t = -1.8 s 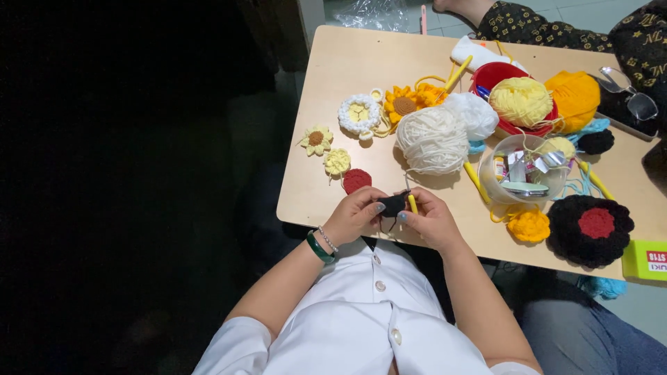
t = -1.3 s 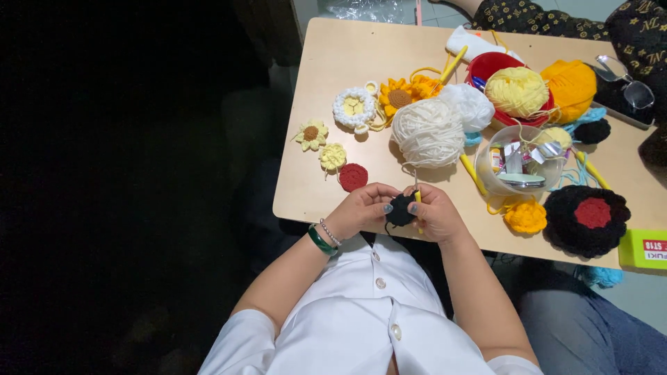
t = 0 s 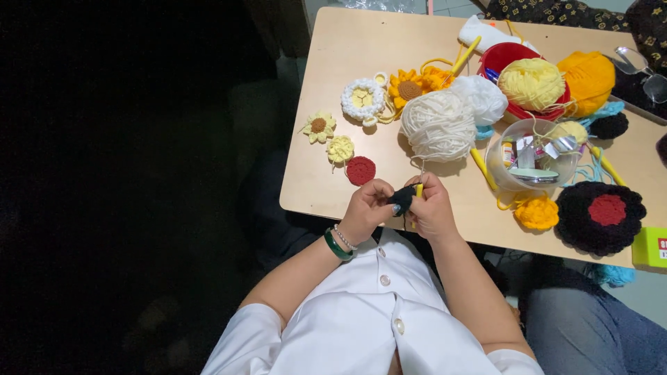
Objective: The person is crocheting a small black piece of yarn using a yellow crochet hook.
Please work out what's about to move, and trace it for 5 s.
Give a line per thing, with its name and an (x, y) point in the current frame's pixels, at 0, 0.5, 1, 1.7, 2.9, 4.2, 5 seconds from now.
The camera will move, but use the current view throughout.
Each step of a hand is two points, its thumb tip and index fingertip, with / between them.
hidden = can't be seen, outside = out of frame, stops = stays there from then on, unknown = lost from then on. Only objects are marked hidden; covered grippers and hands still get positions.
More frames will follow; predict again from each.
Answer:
small black crochet piece: (401, 199) (402, 192) (394, 188) (410, 200) (399, 210) (408, 215) (408, 212)
yellow crochet hook: (419, 192) (418, 189) (412, 196) (433, 207) (418, 231) (423, 236) (415, 222)
left hand: (399, 207)/(392, 197) (393, 201)/(388, 197) (380, 194)/(380, 195) (397, 206)/(389, 200) (390, 205)/(380, 215) (399, 225)/(394, 215) (392, 195)/(397, 193)
right hand: (397, 196)/(414, 192) (403, 189)/(418, 187) (395, 201)/(408, 193) (411, 189)/(431, 204) (406, 212)/(410, 228) (415, 225)/(425, 216) (394, 209)/(402, 212)

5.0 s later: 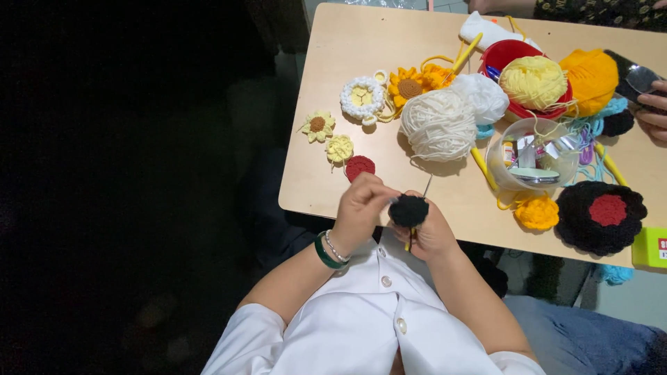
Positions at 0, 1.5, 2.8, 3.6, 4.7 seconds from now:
small black crochet piece: (409, 210) (401, 215) (443, 207) (411, 204) (395, 219)
yellow crochet hook: (416, 221) (415, 246) (432, 226) (431, 213) (422, 203)
left hand: (392, 194)/(398, 192) (400, 204)/(384, 212) (396, 205)/(400, 199) (413, 216)/(408, 186) (395, 184)/(396, 219)
right hand: (394, 207)/(402, 211) (402, 226)/(417, 231) (435, 206)/(417, 212) (420, 206)/(421, 210) (406, 208)/(406, 209)

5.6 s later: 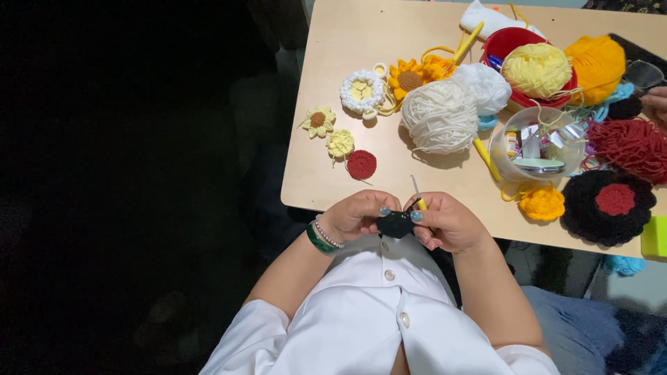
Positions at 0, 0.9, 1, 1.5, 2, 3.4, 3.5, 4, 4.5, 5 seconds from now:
small black crochet piece: (395, 224) (398, 223) (397, 222) (399, 226) (394, 218) (403, 188) (405, 188) (400, 195) (411, 207) (401, 210)
left hand: (390, 210)/(390, 217) (386, 203)/(393, 216) (389, 208)/(395, 216) (394, 217)/(395, 223) (398, 204)/(390, 213) (375, 185)/(380, 180) (370, 180)/(373, 177) (384, 186)/(386, 184) (403, 204)/(407, 196) (395, 206)/(383, 197)
right hand: (411, 217)/(412, 219) (411, 229)/(413, 228) (411, 229)/(411, 228) (417, 230)/(413, 232) (409, 213)/(407, 218) (407, 192)/(406, 199) (410, 191)/(409, 197) (414, 195)/(416, 203) (426, 213)/(420, 212) (402, 224)/(415, 214)

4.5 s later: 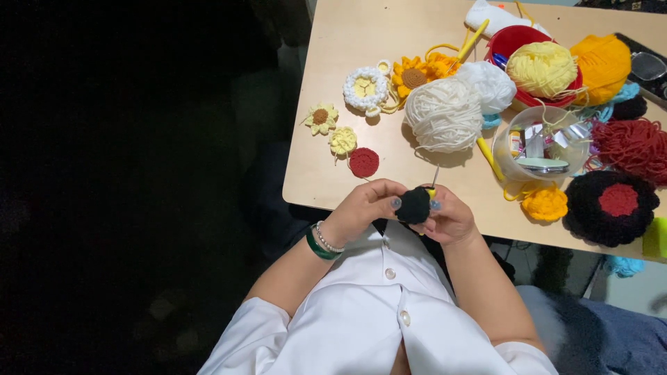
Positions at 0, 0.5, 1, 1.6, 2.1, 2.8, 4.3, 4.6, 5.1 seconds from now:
small black crochet piece: (413, 205) (403, 208) (412, 199) (405, 207) (409, 204) (404, 217) (399, 218) (397, 219) (400, 226)
yellow crochet hook: (431, 195) (425, 206) (435, 205) (428, 222) (435, 207) (429, 199) (420, 194) (422, 199) (414, 205)
left hand: (405, 202)/(410, 194) (397, 204)/(386, 195) (405, 214)/(399, 212) (395, 208)/(393, 216) (400, 201)/(405, 191) (399, 235)/(397, 214) (391, 195)/(395, 212) (390, 201)/(390, 211) (402, 220)/(399, 215)
right hand: (428, 211)/(422, 211) (404, 222)/(417, 213) (412, 196)/(430, 205) (401, 211)/(425, 219) (409, 194)/(424, 196) (411, 213)/(410, 209) (411, 199)/(407, 201) (419, 207)/(407, 199) (409, 212)/(401, 206)

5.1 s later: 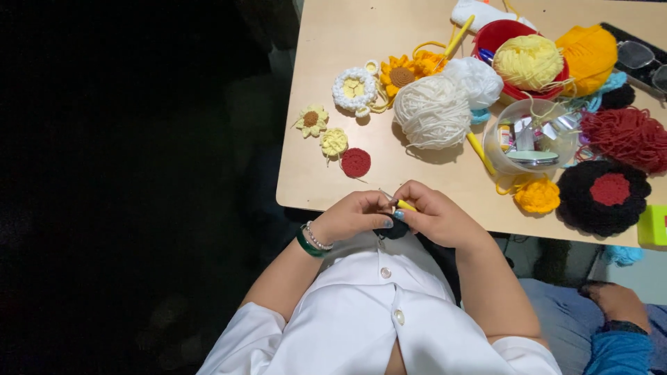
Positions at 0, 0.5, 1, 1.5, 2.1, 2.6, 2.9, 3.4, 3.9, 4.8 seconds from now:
small black crochet piece: (392, 226) (399, 187) (386, 188) (381, 191) (388, 208) (405, 187) (409, 176) (408, 188) (406, 202) (400, 200)
yellow crochet hook: (405, 205) (425, 182) (412, 184) (411, 190) (417, 188) (436, 179) (431, 186) (429, 198) (432, 206) (433, 212)
left hand: (393, 220)/(391, 216) (366, 175)/(382, 166) (394, 205)/(385, 172) (368, 172)/(390, 165) (373, 180)/(383, 216) (353, 168)/(357, 177) (387, 193)/(392, 187) (399, 191)/(401, 191) (394, 198)/(390, 193) (390, 195)/(387, 154)
right hand: (400, 212)/(393, 206) (415, 184)/(413, 185) (406, 192)/(398, 184) (403, 196)/(398, 181) (401, 198)/(399, 192) (424, 181)/(424, 180) (438, 172)/(422, 169) (426, 186)/(411, 176) (422, 183)/(410, 184) (421, 210)/(406, 199)

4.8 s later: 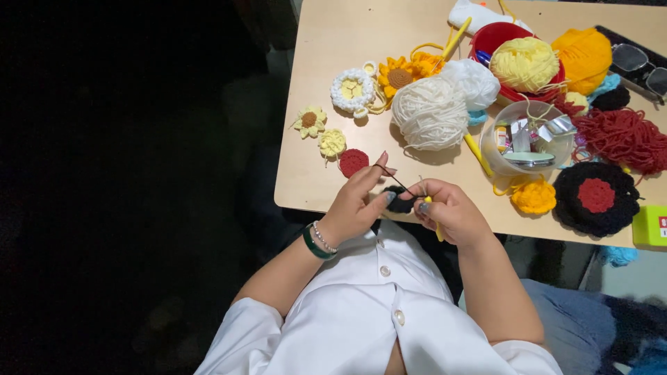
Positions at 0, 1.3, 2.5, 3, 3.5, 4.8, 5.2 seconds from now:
small black crochet piece: (399, 199) (396, 218) (400, 202) (404, 197) (406, 199) (396, 202) (398, 215)
yellow crochet hook: (432, 211) (417, 205) (431, 211) (427, 204) (431, 192) (431, 207) (425, 203)
left hand: (389, 194)/(386, 154) (387, 195)/(349, 151) (395, 203)/(404, 180) (407, 216)/(391, 165) (405, 231)/(397, 185) (388, 197)/(396, 186) (390, 207)/(396, 203)
right hand: (420, 209)/(405, 198) (402, 209)/(401, 201) (415, 190)/(414, 178) (411, 194)/(412, 180) (414, 190)/(416, 179) (426, 197)/(421, 184) (412, 212)/(404, 206)

